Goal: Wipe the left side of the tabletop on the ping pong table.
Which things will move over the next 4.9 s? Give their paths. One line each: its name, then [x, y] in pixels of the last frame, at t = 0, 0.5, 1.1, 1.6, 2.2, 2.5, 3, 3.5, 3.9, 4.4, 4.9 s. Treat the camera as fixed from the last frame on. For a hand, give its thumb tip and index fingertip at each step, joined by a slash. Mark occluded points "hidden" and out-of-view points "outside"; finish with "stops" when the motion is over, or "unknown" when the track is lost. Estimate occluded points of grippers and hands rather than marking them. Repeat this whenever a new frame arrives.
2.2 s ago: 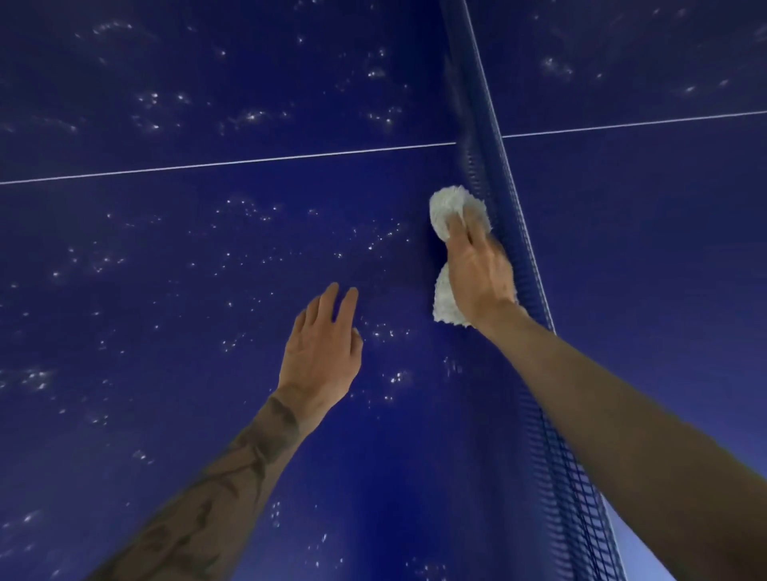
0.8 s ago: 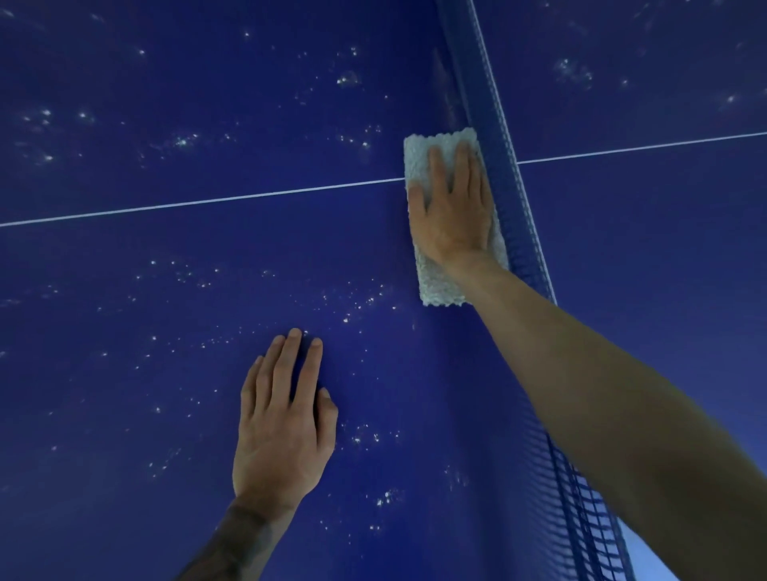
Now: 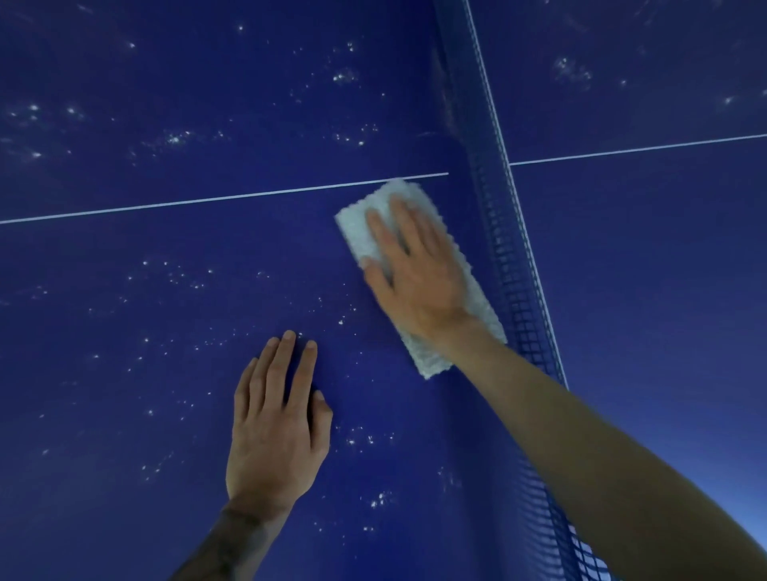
white folded cleaning cloth: [421, 278] [422, 316] [451, 304] [444, 301] [474, 328] [444, 406] [442, 405] [438, 438] [387, 443] [425, 439] [425, 447]
left hand: [311, 390]/[300, 347] [310, 390]/[298, 346] [310, 390]/[298, 345] [309, 390]/[298, 346] [310, 392]/[297, 347] [310, 392]/[297, 346] [309, 392]/[297, 348] [286, 489]/[261, 439] [286, 505]/[262, 455] stops
right hand: [370, 255]/[379, 207] [374, 292]/[383, 243] [408, 275]/[424, 229] [399, 273]/[410, 227] [433, 291]/[455, 246] [391, 381]/[394, 329] [389, 380]/[394, 327] [379, 417]/[383, 360] [331, 420]/[339, 361] [375, 408]/[392, 352] [376, 414]/[393, 360]

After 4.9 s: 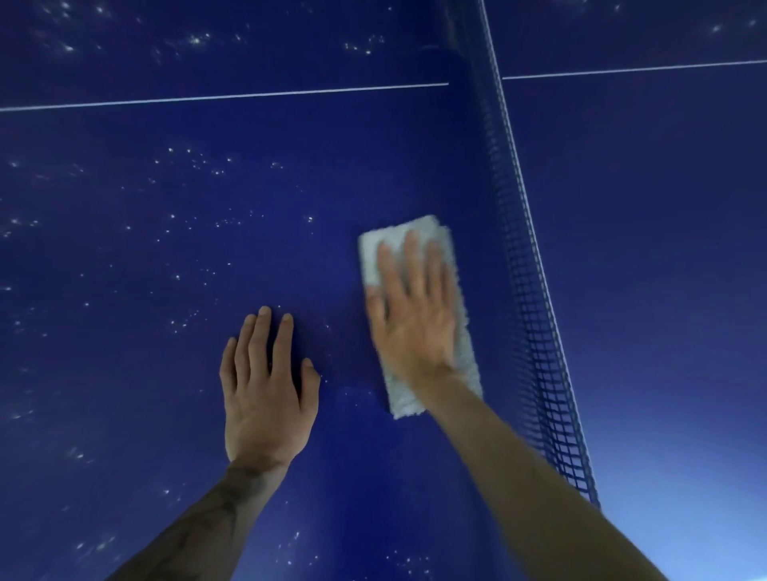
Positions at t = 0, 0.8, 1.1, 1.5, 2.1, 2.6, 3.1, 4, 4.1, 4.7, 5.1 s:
white folded cleaning cloth: [419, 315] [471, 349] [394, 359] [473, 366] [450, 390] [469, 400] [501, 426] [491, 516] [526, 504] [515, 530] outside
left hand: [299, 360]/[275, 318] [295, 360]/[273, 318] [294, 362]/[274, 318] [291, 363]/[275, 320] [290, 374]/[274, 330] [303, 461]/[286, 414] [305, 463]/[288, 414] [300, 481]/[288, 435] [292, 511]/[279, 461] [291, 528]/[276, 478] [289, 529]/[277, 480]
right hand: [377, 285]/[393, 240] [426, 321]/[433, 276] [350, 332]/[359, 285] [437, 328]/[459, 285] [410, 354]/[430, 308] [431, 364]/[451, 319] [462, 387]/[482, 341] [445, 483]/[446, 429] [489, 467]/[500, 413] [476, 487]/[492, 435] [425, 559]/[429, 504]

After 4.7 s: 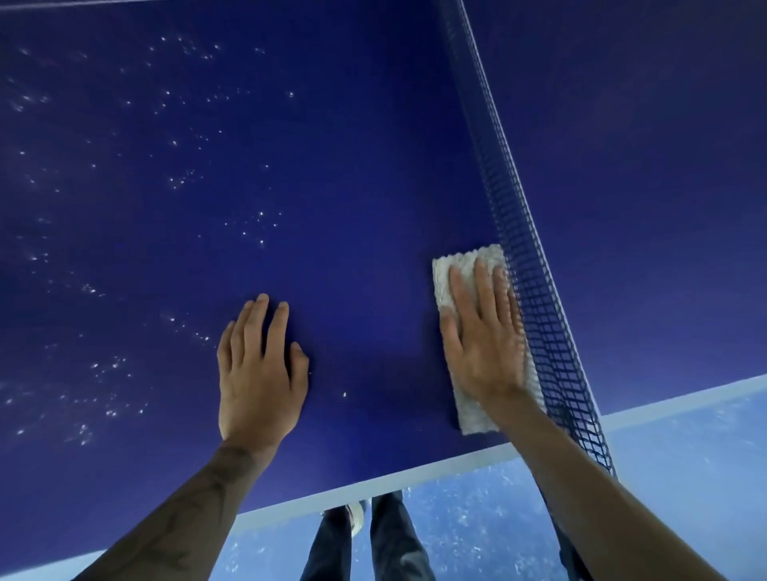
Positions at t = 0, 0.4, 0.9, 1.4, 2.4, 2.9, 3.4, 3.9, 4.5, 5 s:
white folded cleaning cloth: [488, 339] [452, 391] [453, 419] [433, 411] [291, 384] [289, 360] [299, 392] [299, 340] [255, 287] [266, 219]
left hand: [286, 343]/[272, 306] [285, 344]/[272, 307] [285, 343]/[274, 307] [280, 350]/[273, 313] [125, 385]/[119, 344] [122, 383]/[121, 342] [124, 384]/[122, 342] [122, 382]/[121, 341] [91, 310]/[94, 284] [96, 207]/[80, 178]
right hand: [451, 306]/[463, 264] [408, 369]/[410, 322] [413, 396]/[417, 346] [390, 391]/[395, 342] [252, 345]/[274, 301] [252, 321]/[279, 279] [266, 351]/[293, 309] [265, 306]/[288, 265] [209, 259]/[223, 213] [220, 189]/[233, 148]

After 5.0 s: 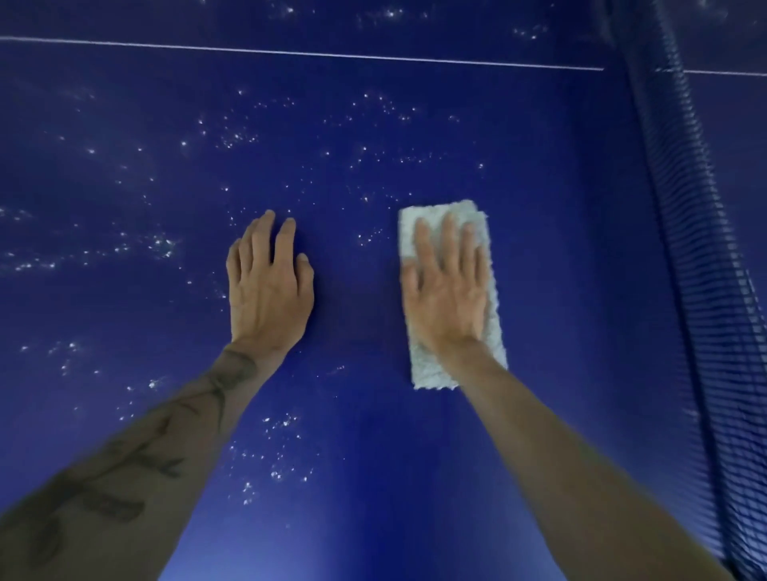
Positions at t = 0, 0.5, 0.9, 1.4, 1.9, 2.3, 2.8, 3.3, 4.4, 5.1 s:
white folded cleaning cloth: [451, 295] [455, 242] [465, 237] [455, 223] [411, 206] [374, 150] [373, 129] [382, 140] [329, 212] [326, 315]
left hand: [294, 258]/[281, 226] [293, 252]/[282, 218] [293, 250]/[281, 216] [293, 250]/[282, 217] [292, 250]/[281, 219] [293, 251]/[283, 219] [295, 253]/[283, 221] [294, 256]/[283, 222] [230, 314]/[222, 287] [229, 318]/[220, 287]
right hand: [414, 258]/[429, 216] [418, 207]/[434, 169] [425, 210]/[430, 171] [411, 200]/[411, 160] [364, 190]/[358, 151] [330, 125]/[335, 87] [330, 99]/[339, 62] [343, 107]/[358, 71] [286, 182]/[297, 141] [281, 297]/[280, 250]

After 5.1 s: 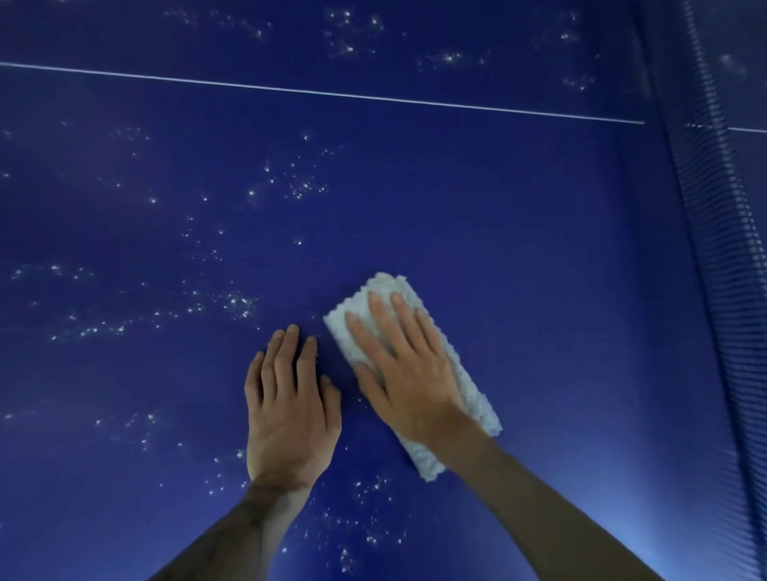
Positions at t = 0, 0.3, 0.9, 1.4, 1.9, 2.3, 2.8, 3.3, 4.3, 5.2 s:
white folded cleaning cloth: [412, 375] [454, 331] [439, 356] [434, 391] [476, 416] [474, 492] [425, 559] outside outside outside
left hand: [313, 379]/[297, 345] [312, 379]/[297, 346] [311, 377]/[300, 346] [286, 499]/[270, 452] [282, 495]/[268, 452] [280, 499]/[267, 453] [276, 522]/[264, 471] [233, 567]/[218, 508] [231, 573]/[220, 516] outside/[112, 537]
right hand: [364, 356]/[360, 308] [419, 292]/[437, 253] [401, 320]/[417, 277] [396, 359]/[410, 309] [443, 379]/[460, 336] [427, 459]/[425, 409] [378, 526]/[377, 470] outside/[311, 535] outside/[335, 542] [330, 566]/[363, 512]

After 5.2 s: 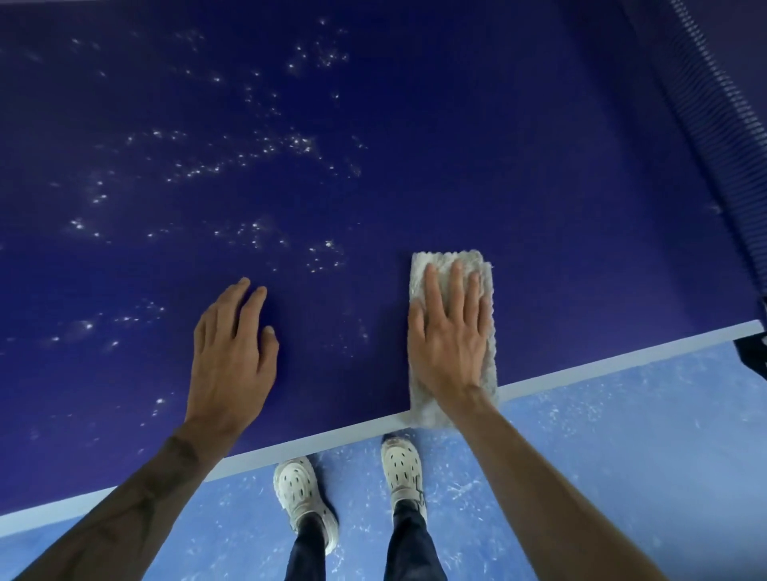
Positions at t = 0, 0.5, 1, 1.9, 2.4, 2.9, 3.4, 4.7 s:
white folded cleaning cloth: [453, 338] [414, 343] [372, 338] [292, 286] [323, 204] [334, 163] [359, 114] [311, 87]
left hand: [261, 332]/[255, 295] [207, 320]/[199, 286] [203, 319]/[199, 286] [198, 255]/[189, 231] [225, 181]/[210, 155] [217, 157]/[198, 136] [219, 166]/[199, 140] [220, 164]/[202, 143]
right hand: [420, 302]/[436, 266] [383, 308]/[399, 268] [338, 305]/[348, 264] [244, 275]/[235, 232] [279, 187]/[279, 148] [294, 139]/[300, 104] [323, 84]/[337, 54] [267, 73]/[263, 44]

